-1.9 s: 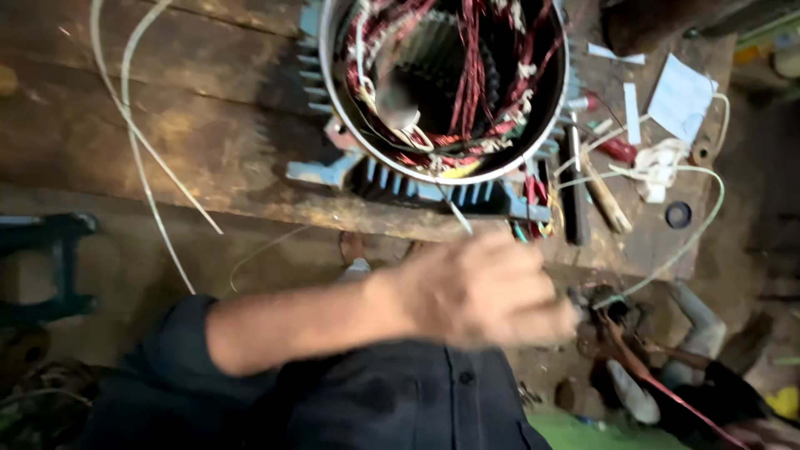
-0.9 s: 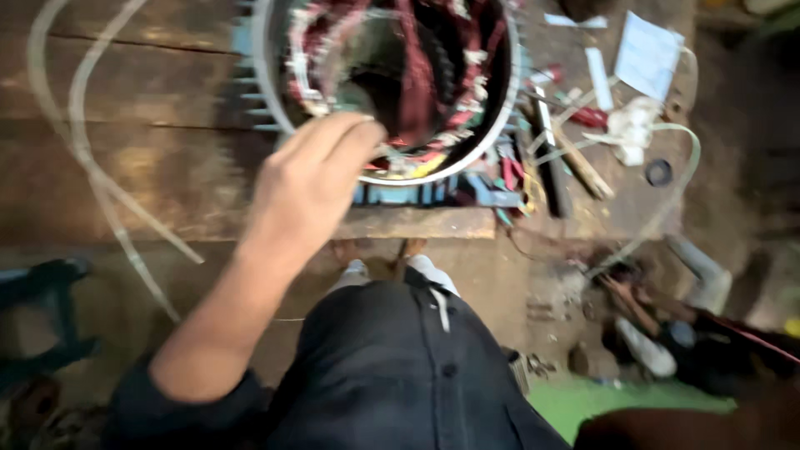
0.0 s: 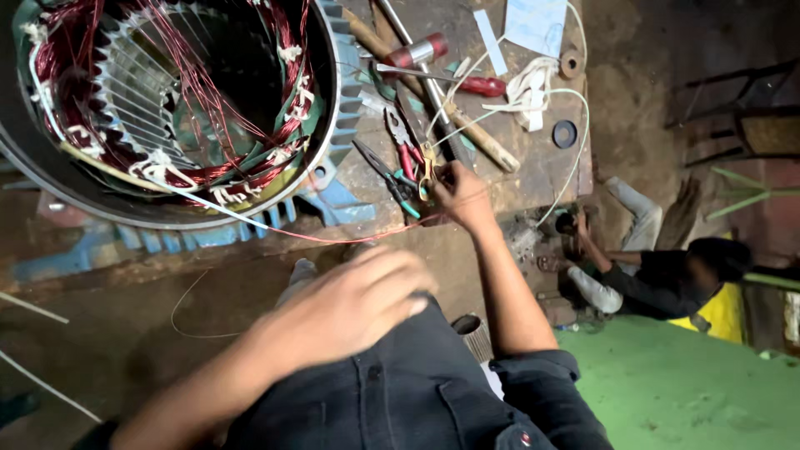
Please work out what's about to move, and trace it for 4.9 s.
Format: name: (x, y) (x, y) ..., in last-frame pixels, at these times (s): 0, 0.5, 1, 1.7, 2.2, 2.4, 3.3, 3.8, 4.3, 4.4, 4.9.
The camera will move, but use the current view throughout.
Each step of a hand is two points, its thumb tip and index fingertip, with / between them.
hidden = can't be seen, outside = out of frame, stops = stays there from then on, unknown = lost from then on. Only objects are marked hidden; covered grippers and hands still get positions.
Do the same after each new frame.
brass-handled scissors: (422, 156) (444, 145) (478, 166) (465, 149) (478, 119) stops
long thin white sleeving: (585, 125) (585, 125) (569, 108) (557, 111) (556, 129) stops
short thin white sleeve piece: hidden hidden hidden hidden hidden hidden (677, 169) (676, 273) (449, 294) (438, 283) (622, 295)
copper lead wire strands: hidden hidden hidden hidden hidden hidden hidden (287, 333) (241, 288) (239, 293) (190, 277)
left hand: (427, 309)/(433, 291) (433, 143)/(430, 130) (432, 115)/(426, 112) (461, 101)/(463, 104) (473, 146)/(469, 135) (450, 181)/(440, 148) (307, 106)/(341, 92) (161, 334)/(229, 303) (356, 340)/(351, 319) (347, 342)/(345, 320) (245, 318)/(265, 299)
right hand: (412, 167)/(428, 156) (422, 146)/(418, 165) (469, 211)/(468, 217) (471, 188)/(501, 191) (459, 163)/(448, 140) (436, 212)/(429, 214) (638, 187)/(641, 188) (680, 288)/(674, 282) (388, 319)/(388, 300) (381, 317)/(384, 314) (570, 309)/(560, 285)

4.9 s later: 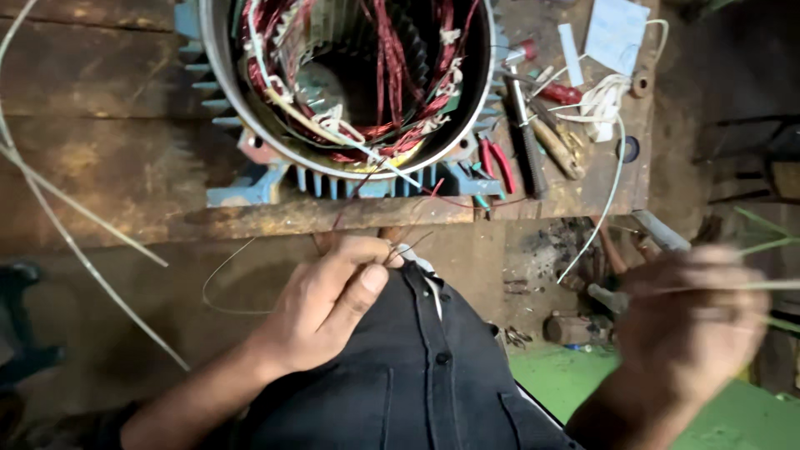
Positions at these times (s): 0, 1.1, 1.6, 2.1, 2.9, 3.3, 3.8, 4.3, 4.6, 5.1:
short thin white sleeve piece: (750, 286) hidden outside outside hidden hidden outside (698, 169) (682, 172) (686, 188)
copper lead wire strands: (338, 231) (353, 273) (353, 277) (368, 271) (401, 267) (442, 255) (466, 264) (514, 271) (510, 278) (516, 279)
left hand: (386, 273)/(396, 261) (426, 339)/(429, 319) (420, 348)/(420, 324) (445, 332)/(441, 311) (489, 294)/(489, 271) (554, 245)/(552, 234) (555, 251)/(559, 218) (605, 262)/(621, 235) (604, 270)/(619, 244) (608, 272)/(625, 246)
right hand: (691, 297)/(680, 275) (638, 181)/(607, 186) (467, 27)/(521, 38) outside/(562, 3) outside (554, 225)/(589, 217) outside/(780, 193) (679, 193)/(667, 172) (672, 201)/(650, 181) (674, 215)/(651, 196)

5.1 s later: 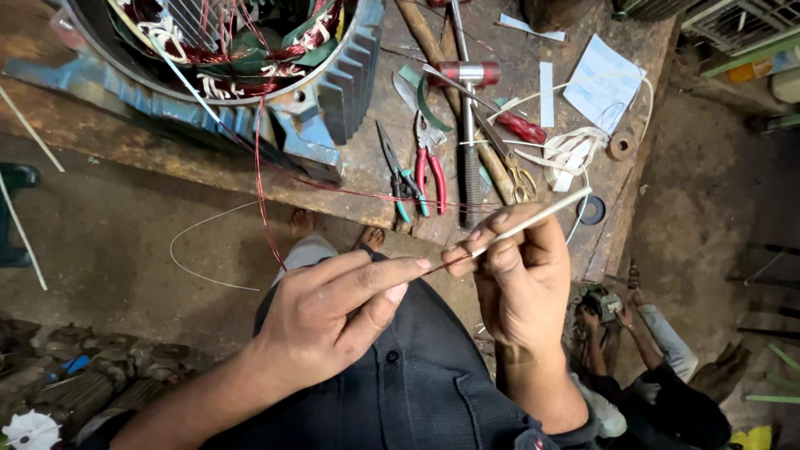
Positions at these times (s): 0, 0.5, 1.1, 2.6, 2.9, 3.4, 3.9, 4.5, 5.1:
short thin white sleeve piece: (531, 221) (503, 239) (492, 244) (513, 213) (459, 185) (281, 111) (283, 55) (278, 70) (278, 70)
copper lead wire strands: (275, 256) (278, 255) (273, 245) (404, 226) (375, 189) (282, 226) (228, 190) (204, 210) (204, 210)
left hand: (399, 289)/(419, 260) (408, 285)/(419, 262) (415, 277)/(401, 257) (392, 242)/(392, 203) (372, 216)/(394, 178) (285, 164)/(277, 145) (264, 92)/(269, 77) (184, 214)/(192, 196) (129, 199)/(120, 191)
right hand: (504, 248)/(500, 226) (469, 261)/(473, 241) (452, 270)/(456, 254) (464, 233)/(469, 219) (425, 202)/(435, 181) (427, 288)/(445, 292) (474, 384)/(481, 399) (456, 211)/(470, 203) (472, 175)/(486, 169)

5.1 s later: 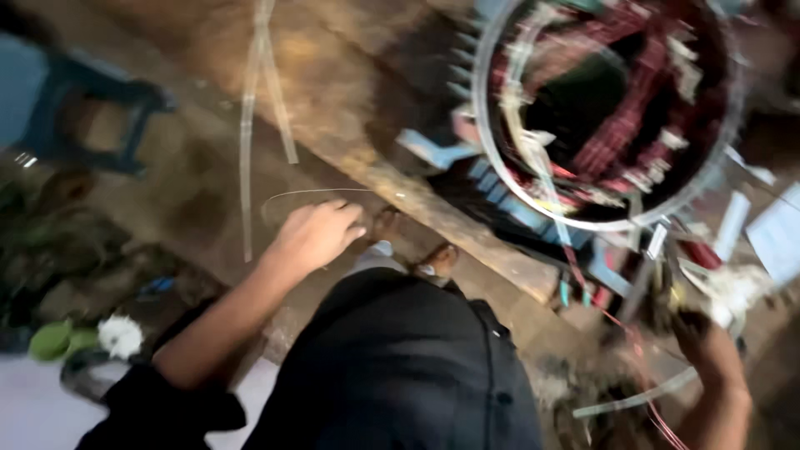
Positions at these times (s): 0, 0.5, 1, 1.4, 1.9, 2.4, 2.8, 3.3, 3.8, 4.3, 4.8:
brass-handled scissors: (675, 281) (540, 357) (352, 189) (315, 153) (359, 127) stops
long thick cream sleeving: (272, 75) (272, 75) (289, 69) (314, 64) (308, 78) stops
short thick cream sleeve piece: hidden hidden hidden hidden (320, 164) (547, 414) (731, 436) outside outside outside (624, 447)
copper lead wire with pale blue sleeve: (581, 278) (581, 278) (581, 278) (581, 278) (581, 278) (581, 278) (507, 308) (498, 302) (480, 293) (481, 284) (478, 286)
left hand: (366, 228)/(356, 215) (294, 132)/(258, 109) (253, 110)/(244, 86) (245, 103)/(251, 80) (328, 157)/(335, 171) (507, 285)/(544, 265) (528, 446)/(543, 448) (579, 394)/(609, 390) (597, 407)/(604, 401) (580, 399)/(596, 399) (601, 391)/(605, 382)
right hand: (656, 297)/(664, 290) (536, 358)/(536, 352) (309, 205)/(326, 226) (260, 173)/(282, 197) (322, 180)/(308, 151) (527, 408)/(531, 396) outside/(735, 429) outside (639, 429)/(667, 443) outside (620, 413)/(645, 404)

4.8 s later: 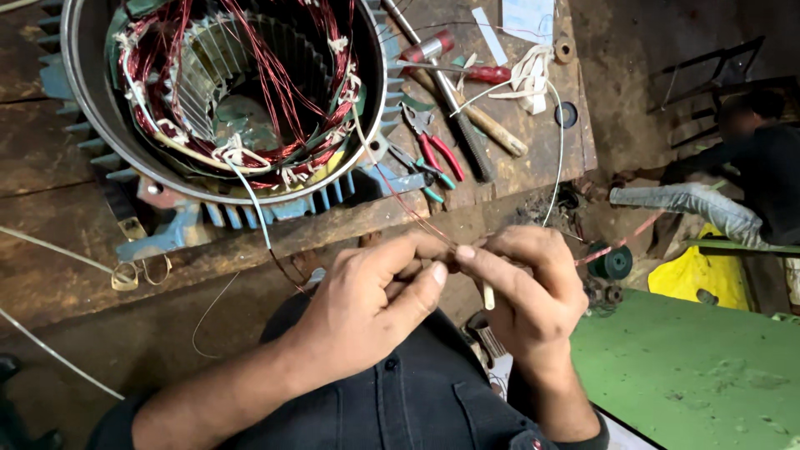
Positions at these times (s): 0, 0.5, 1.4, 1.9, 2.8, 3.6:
short thick cream sleeve piece: (488, 290) (498, 276) (526, 274) (494, 258) (435, 226) (316, 192)
copper lead wire with pale blue sleeve: (300, 288) (291, 276) (298, 273) (305, 268) (352, 223) (434, 183)
left hand: (439, 271)/(444, 258) (432, 268)/(439, 258) (444, 276)/(455, 258) (439, 289)/(432, 245) (357, 222)/(333, 173) (285, 183)/(297, 160)
right hand: (472, 267)/(470, 249) (462, 253)/(479, 243) (509, 272)/(540, 263) (468, 265)/(489, 251) (415, 236)/(422, 229) (332, 193)/(349, 168)

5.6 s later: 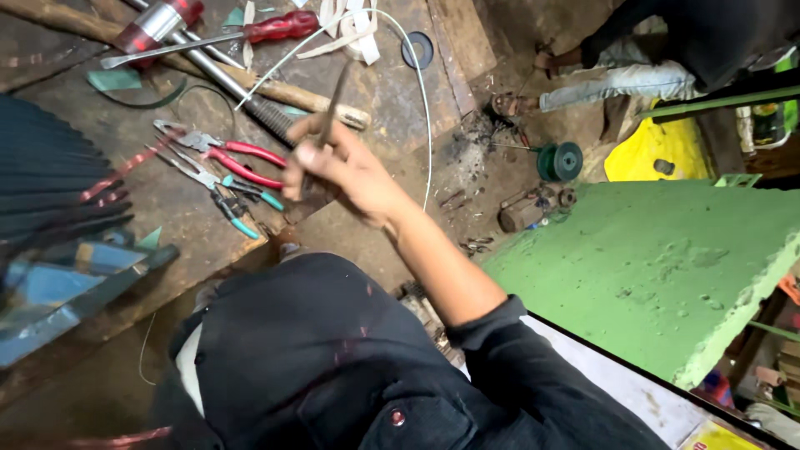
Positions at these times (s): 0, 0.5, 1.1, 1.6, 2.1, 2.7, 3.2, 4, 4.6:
knife: (328, 119) (247, 291) outside outside outside outside outside outside outside
copper lead wire with pale blue sleeve: hidden (128, 427) outside outside outside outside outside outside outside
right hand: (298, 152)/(285, 133) (202, 348)/(180, 324) outside outside outside outside outside outside outside

